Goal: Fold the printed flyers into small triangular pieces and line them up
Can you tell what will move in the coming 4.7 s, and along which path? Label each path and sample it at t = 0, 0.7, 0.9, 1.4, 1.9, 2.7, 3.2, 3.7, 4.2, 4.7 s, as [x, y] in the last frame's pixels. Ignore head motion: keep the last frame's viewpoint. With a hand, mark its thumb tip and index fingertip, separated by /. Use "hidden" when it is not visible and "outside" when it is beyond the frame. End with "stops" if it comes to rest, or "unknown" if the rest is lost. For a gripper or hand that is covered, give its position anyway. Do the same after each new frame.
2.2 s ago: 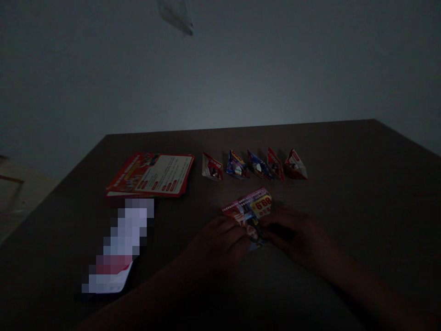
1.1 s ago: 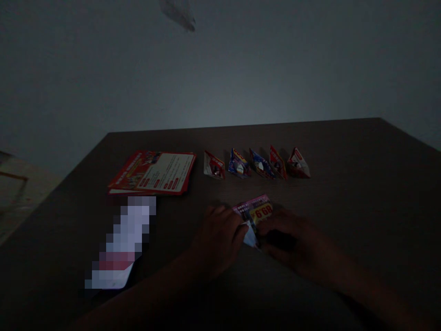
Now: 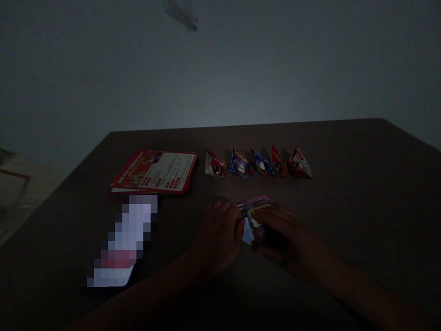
left hand: [241, 220]/[240, 224] [240, 221]/[241, 222] [239, 221]/[240, 222] [246, 235]/[250, 227] [251, 257]/[257, 240] [254, 263]/[253, 238] [249, 276]/[260, 242] [254, 278]/[265, 247] [256, 277]/[259, 238] [256, 275]/[249, 236]
right hand: [262, 246]/[251, 219] [260, 247]/[244, 215] [260, 249]/[243, 216] [264, 244]/[251, 214] [265, 243]/[252, 215] [265, 243]/[252, 216] [267, 246]/[252, 215] [276, 238]/[257, 210] [271, 231]/[257, 215] [264, 243]/[249, 220]

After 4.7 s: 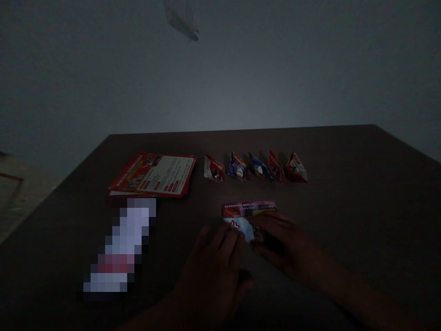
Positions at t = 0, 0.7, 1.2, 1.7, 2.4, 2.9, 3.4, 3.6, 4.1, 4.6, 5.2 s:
partly folded colorful flyer: [249, 222] [248, 224] [249, 224] [249, 223] [249, 222] [252, 229] [251, 237] [251, 236] [252, 238] [253, 246] [253, 252]
left hand: [254, 279]/[247, 240] [257, 286]/[253, 247] [255, 295]/[251, 247] [253, 296]/[249, 246] [244, 251]/[238, 240] [229, 246]/[246, 228] [230, 241]/[243, 225] [234, 243]/[243, 225] [239, 242]/[243, 229] [242, 250]/[253, 235] [242, 243]/[242, 215]
right hand: [261, 247]/[247, 223] [262, 247]/[246, 225] [260, 247]/[247, 224] [259, 245]/[246, 221] [269, 221]/[263, 203] [277, 222]/[265, 215] [275, 240]/[262, 237] [276, 233]/[259, 229] [275, 238]/[255, 228] [267, 233]/[255, 223] [264, 240]/[257, 228]

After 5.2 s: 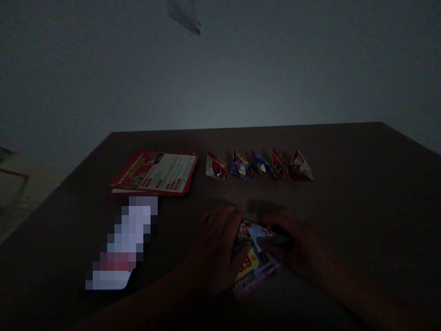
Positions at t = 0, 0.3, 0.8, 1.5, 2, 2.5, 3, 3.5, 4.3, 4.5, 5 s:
partly folded colorful flyer: [256, 253] [254, 257] [257, 266] [260, 266] [259, 259] [259, 264] [263, 266] [265, 264] [279, 241] [277, 246] [265, 252]
left hand: [244, 244]/[244, 215] [242, 232]/[242, 230] [250, 241]/[254, 248] [245, 240]/[251, 247] [243, 239]/[249, 246] [247, 238]/[253, 245] [254, 243]/[258, 251] [260, 243]/[258, 251] [238, 238]/[241, 241] [240, 241]/[242, 242] [266, 282]/[266, 252]
right hand: [268, 240]/[260, 228] [268, 239]/[262, 228] [262, 249]/[259, 258] [271, 239]/[267, 252] [279, 230]/[276, 240] [272, 242]/[265, 235] [265, 244]/[260, 242] [267, 240]/[262, 244] [287, 216]/[282, 216] [281, 218]/[279, 220] [270, 229]/[261, 213]

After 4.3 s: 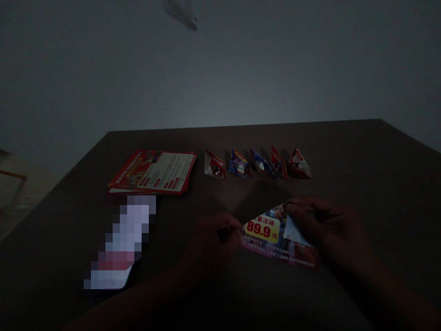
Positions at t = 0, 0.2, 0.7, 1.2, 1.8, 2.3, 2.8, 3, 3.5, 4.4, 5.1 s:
partly folded colorful flyer: [279, 235] [277, 240] [265, 247] [262, 246] [261, 244] [260, 243] [258, 244] [259, 243] [260, 243] [258, 240] [257, 240]
left hand: [238, 234]/[241, 236] [239, 236]/[242, 237] [267, 276]/[266, 247] [264, 269]/[264, 245] [267, 270]/[261, 248] [259, 254]/[261, 250] [255, 246]/[253, 248] [256, 244]/[252, 248] [258, 244]/[251, 245] [255, 242]/[250, 243] [255, 246]/[253, 247]
right hand: [286, 210]/[282, 210] [281, 212]/[278, 215] [269, 224]/[261, 209] [273, 266]/[258, 239] [272, 255]/[257, 245] [272, 251]/[259, 248] [273, 246]/[258, 244] [273, 245]/[264, 251] [270, 242]/[262, 246] [266, 242]/[261, 240] [271, 245]/[264, 249]

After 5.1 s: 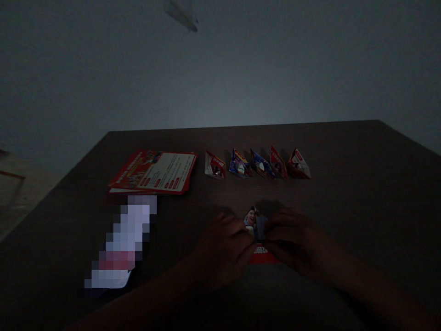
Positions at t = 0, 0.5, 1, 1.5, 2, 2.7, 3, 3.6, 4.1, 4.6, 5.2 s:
partly folded colorful flyer: [257, 241] [258, 240] [258, 240] [257, 239] [258, 239] [260, 239] [260, 239] [258, 239] [258, 239] [257, 238] [264, 233]
left hand: [255, 246]/[253, 248] [253, 240]/[252, 243] [255, 241]/[253, 239] [254, 238]/[248, 241] [253, 239]/[238, 242] [248, 239]/[230, 236] [243, 240]/[226, 239] [231, 238]/[220, 241] [227, 241]/[215, 241] [225, 240]/[216, 239] [233, 226]/[226, 233]
right hand: [271, 246]/[264, 250] [268, 241]/[262, 245] [266, 240]/[263, 244] [265, 239]/[263, 241] [269, 238]/[270, 239] [277, 235]/[283, 242] [280, 235]/[289, 241] [293, 235]/[296, 241] [293, 235]/[297, 240] [290, 234]/[282, 220] [286, 226]/[287, 226]

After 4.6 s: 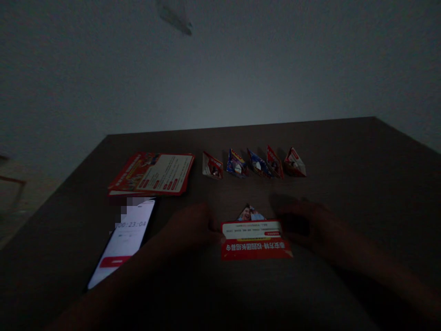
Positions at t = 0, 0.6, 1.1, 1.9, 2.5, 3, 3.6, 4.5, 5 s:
partly folded colorful flyer: [253, 235] [258, 230] [260, 235] [262, 238] [255, 236] [256, 221] [270, 226] [265, 240] [252, 238]
left hand: [222, 238]/[213, 237] [228, 223]/[222, 231] [249, 240]/[254, 234] [243, 241]/[252, 241] [245, 241]/[251, 235] [236, 231]/[244, 210] [229, 233]/[250, 216] [256, 254]/[263, 238] [252, 245]/[251, 229]
right hand: [284, 230]/[277, 217] [279, 222]/[281, 223] [276, 231]/[277, 215] [272, 234]/[266, 223] [281, 220]/[275, 217] [296, 221]/[292, 218] [291, 212]/[290, 196] [271, 219]/[266, 210] [267, 230]/[269, 228]

